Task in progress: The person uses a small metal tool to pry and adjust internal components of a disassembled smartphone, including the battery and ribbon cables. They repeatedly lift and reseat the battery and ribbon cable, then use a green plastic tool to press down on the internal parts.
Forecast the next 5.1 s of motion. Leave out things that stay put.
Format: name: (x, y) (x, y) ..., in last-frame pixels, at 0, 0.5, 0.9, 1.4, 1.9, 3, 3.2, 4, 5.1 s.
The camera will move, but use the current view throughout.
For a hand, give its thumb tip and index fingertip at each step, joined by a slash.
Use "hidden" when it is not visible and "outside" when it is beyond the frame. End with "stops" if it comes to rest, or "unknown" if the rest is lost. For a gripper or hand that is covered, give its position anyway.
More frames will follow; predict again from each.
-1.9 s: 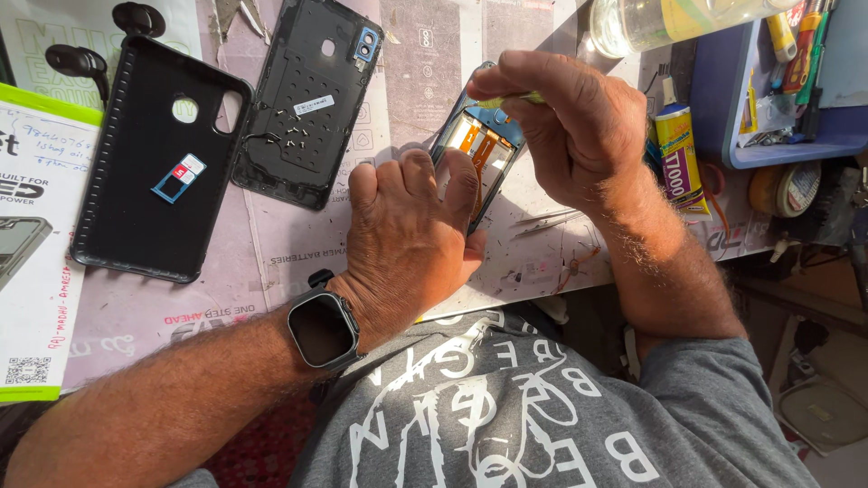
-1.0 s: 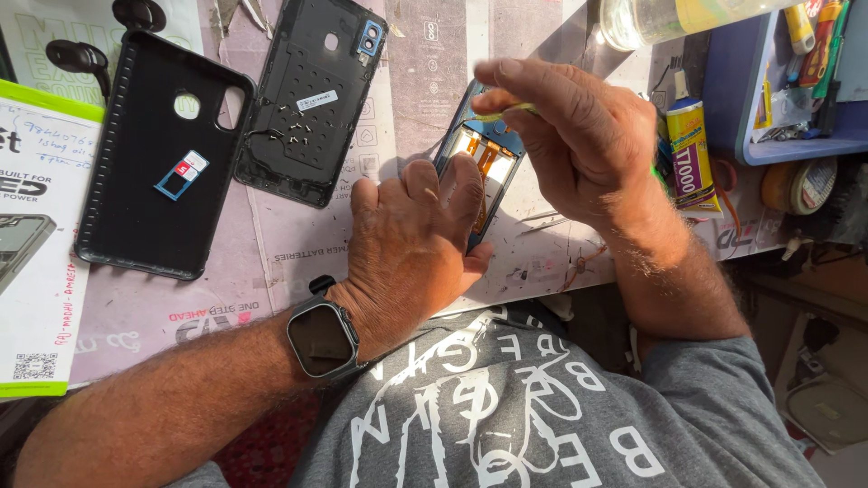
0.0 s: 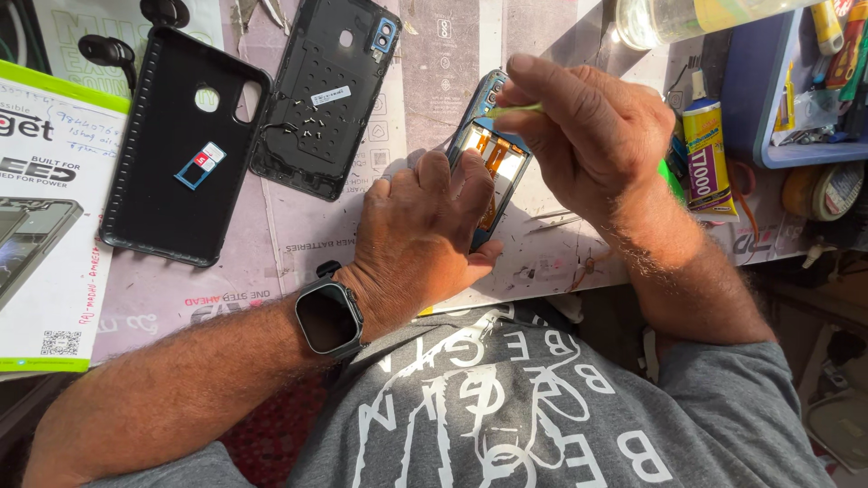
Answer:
green precision screwdriver: (532, 107) (546, 106) (551, 111) (557, 116) (473, 112) (637, 94) (625, 95) (609, 111) (637, 142)
left hand: (487, 256)/(467, 162) (489, 257)/(469, 165) (465, 305)/(430, 231) (512, 257)/(483, 164) (561, 320)/(535, 313) (517, 155)/(512, 127) (504, 154)/(501, 147) (482, 148)/(480, 157) (493, 201)/(494, 139)
right hand: (499, 112)/(516, 62) (510, 111)/(538, 62) (440, 199)/(424, 164) (541, 102)/(568, 56) (455, 117)/(460, 58) (672, 79)/outside (653, 80)/outside (632, 102)/(688, 3) (634, 148)/(718, 79)

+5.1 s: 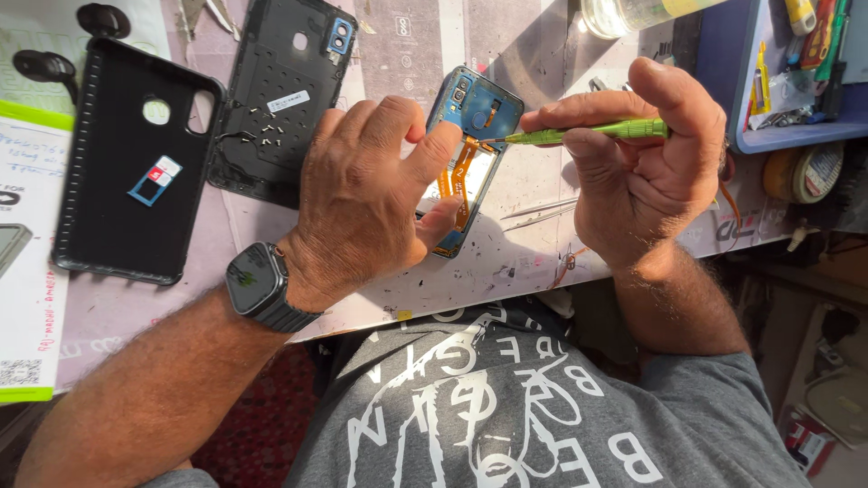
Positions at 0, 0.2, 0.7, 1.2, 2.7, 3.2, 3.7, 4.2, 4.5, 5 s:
green precision screwdriver: (576, 134) (578, 138) (556, 134) (553, 130) (543, 137) (540, 136) (538, 138) (539, 138) (540, 137) (534, 133)
left hand: (456, 201)/(448, 139) (457, 226)/(457, 149) (459, 225)/(460, 155) (461, 226)/(455, 159) stops
right hand: (577, 141)/(642, 69) (576, 142)/(634, 78) (552, 140)/(602, 86) (549, 135)/(598, 82) (537, 142)/(585, 91) (537, 142)/(583, 90) (537, 142)/(586, 92) (539, 143)/(583, 92) (536, 141)/(585, 87) (527, 131)/(562, 74)

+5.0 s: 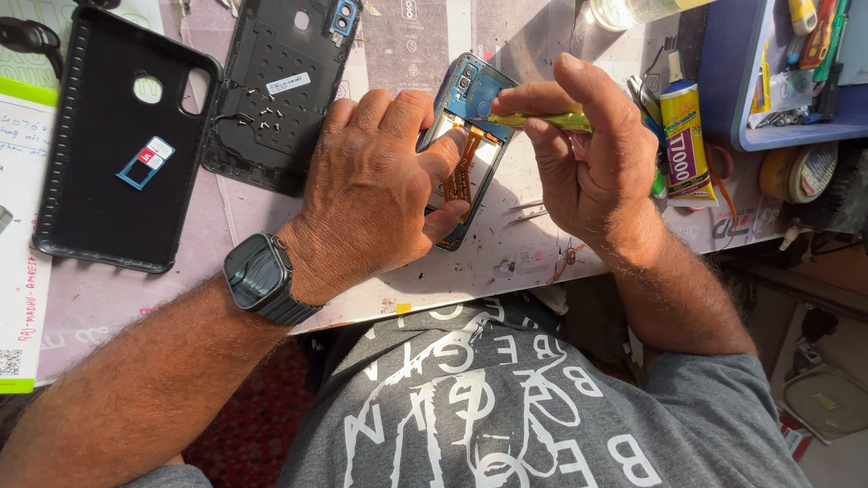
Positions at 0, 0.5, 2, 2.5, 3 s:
right hand: (532, 120)/(572, 60) (528, 128)/(560, 64) (510, 112)/(535, 63) (506, 108)/(538, 59) (509, 112)/(531, 69)

